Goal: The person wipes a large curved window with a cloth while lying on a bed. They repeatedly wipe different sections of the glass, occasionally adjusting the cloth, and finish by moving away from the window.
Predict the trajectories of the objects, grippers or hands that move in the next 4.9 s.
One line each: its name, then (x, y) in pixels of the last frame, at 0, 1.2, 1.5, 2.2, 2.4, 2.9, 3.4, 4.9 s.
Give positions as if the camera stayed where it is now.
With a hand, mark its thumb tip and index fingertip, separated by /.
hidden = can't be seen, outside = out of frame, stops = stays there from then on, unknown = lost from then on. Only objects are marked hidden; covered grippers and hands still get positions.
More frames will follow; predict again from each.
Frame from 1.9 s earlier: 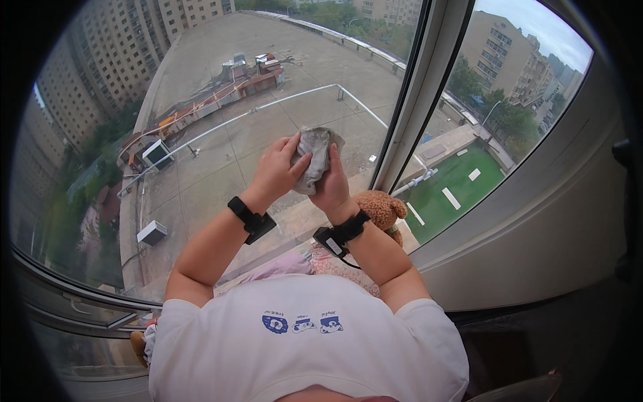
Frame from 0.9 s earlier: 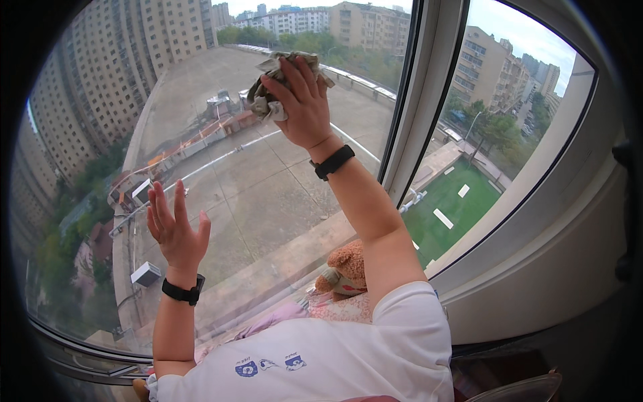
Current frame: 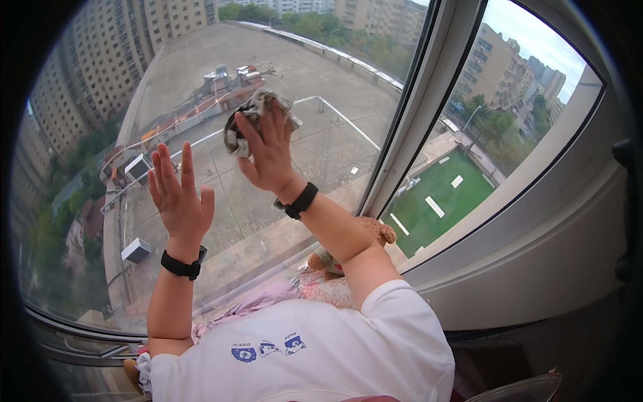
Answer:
crumpled gray cleaning cloth: (260, 122) (273, 165) (219, 192) (167, 117) (199, 215) (84, 56) (173, 220) hidden
left hand: (196, 185)/(183, 144) (186, 189)/(169, 146) (178, 195)/(168, 148) (140, 227)/(108, 193) (143, 252)/(111, 219) unknown
right hand: (240, 156)/(238, 118) (252, 183)/(253, 159) (224, 204)/(202, 206) (168, 156)/(146, 144) (207, 228)/(189, 232) (85, 75)/(59, 72) (177, 246)/(160, 248) unknown

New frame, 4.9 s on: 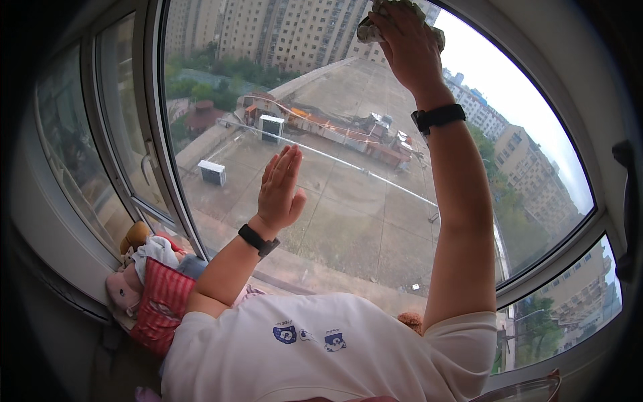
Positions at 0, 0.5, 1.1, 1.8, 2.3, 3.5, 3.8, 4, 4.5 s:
crumpled gray cleaning cloth: (399, 25) (299, 171) (272, 172) (246, 173) (243, 1) (183, 84) (211, 164) (227, 126) (336, 6)
left hand: (297, 189)/(297, 150) (268, 174)/(267, 138) (234, 174)/(226, 138) (216, 189)/(204, 157) (193, 177)/(177, 146) (174, 206)/(157, 181) (187, 201)/(173, 175) (210, 187)/(197, 156) (290, 174)/(286, 135)
right hand: (381, 38)/(371, 16) (293, 189)/(278, 180) (287, 38)/(282, 23) (247, 192)/(238, 184) (230, 7)/outside (176, 100)/(168, 88) (211, 179)/(199, 169) (228, 141)/(211, 127) (328, 17)/outside

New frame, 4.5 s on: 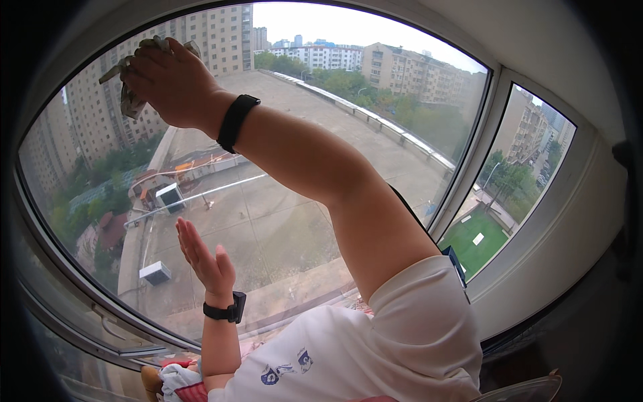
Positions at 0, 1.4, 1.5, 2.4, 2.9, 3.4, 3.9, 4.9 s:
crumpled gray cleaning cloth: (151, 72) (478, 80) (476, 89) (447, 184) (442, 201) (424, 229) (467, 148) (434, 181)
left hand: (216, 248)/(187, 220) (397, 199)/(397, 171) (397, 200)/(396, 172) (406, 215)/(410, 187) (425, 213)/(420, 202) (410, 224)/(405, 224) (394, 218)/(393, 212) (400, 223)/(403, 214)
right hand: (150, 89)/(130, 75) (475, 86)/(480, 76) (474, 88)/(479, 78) (452, 182)/(448, 176) (452, 194)/(444, 188) (432, 221)/(423, 217) (463, 151)/(470, 141) (436, 191)/(436, 175)

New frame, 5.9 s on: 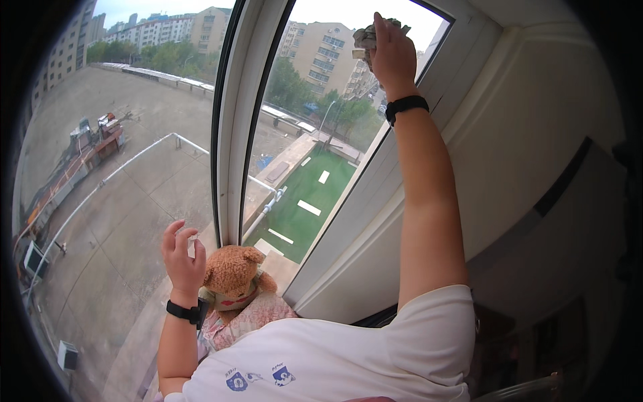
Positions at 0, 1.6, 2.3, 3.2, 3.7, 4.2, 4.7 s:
crumpled gray cleaning cloth: (376, 40) (382, 37) (189, 234) (193, 256) (210, 236) (197, 232) (199, 74)
left hand: (194, 242)/(192, 232) (209, 229)/(205, 217) (176, 226)/(182, 221) (178, 229)/(175, 243) (206, 248)/(195, 222) (197, 248)/(181, 221) (121, 287)/(99, 270)
right hand: (371, 44)/(374, 16) (359, 46)/(373, 35) (201, 227)/(193, 213) (203, 231)/(186, 237) (222, 214)/(204, 217) (208, 223)/(192, 221) (199, 75)/(204, 66)

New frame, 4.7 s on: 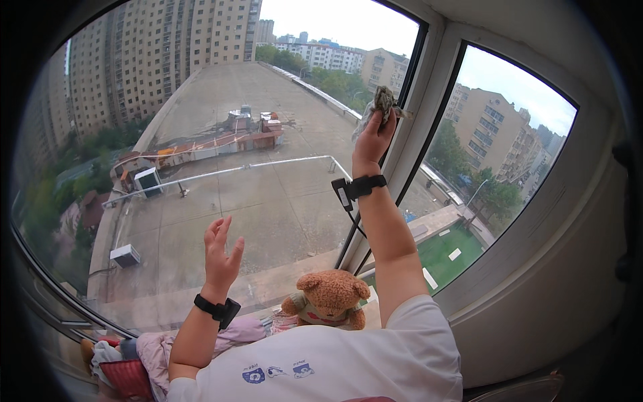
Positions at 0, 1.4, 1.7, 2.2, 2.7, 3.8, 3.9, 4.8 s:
crumpled gray cleaning cloth: (378, 112) (358, 80) (300, 192) (317, 112) (249, 236) (195, 265) (172, 220) (127, 240)
left hand: (241, 240)/(229, 217) (203, 212)/(185, 183) (200, 209)/(181, 180) (201, 214)/(183, 182) (194, 232)/(174, 206) (177, 280)/(161, 261) (174, 281)/(159, 262) (146, 291)/(124, 278)
right hand: (378, 112)/(383, 107) (350, 87)/(351, 74) (301, 204)/(292, 198) (318, 121)/(314, 104) (250, 243)/(238, 242) (200, 265)/(189, 266) (183, 227)/(169, 227) (138, 248)/(127, 248)

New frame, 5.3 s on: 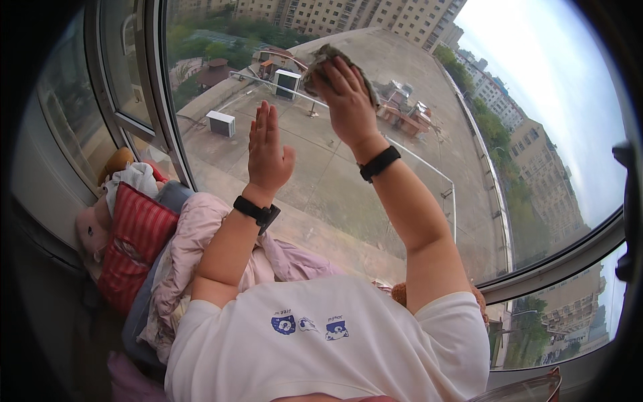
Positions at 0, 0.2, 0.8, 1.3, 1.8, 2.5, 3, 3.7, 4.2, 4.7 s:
crumpled gray cleaning cloth: (337, 77) (303, 156) (312, 96) (414, 5) (268, 157) (247, 34) (263, 23) (324, 155) (381, 193) (422, 223)
left hand: (284, 145)/(272, 107) (277, 154)/(265, 118) unknown
right hand: (331, 93)/(316, 78) (296, 172)/(286, 162) (304, 113)/(296, 102) outside (264, 167)/(257, 158) (236, 47)/(228, 39) (261, 34)/(254, 25) (316, 163)/(308, 151) (522, 128)/(524, 112) (422, 233)/(418, 224)

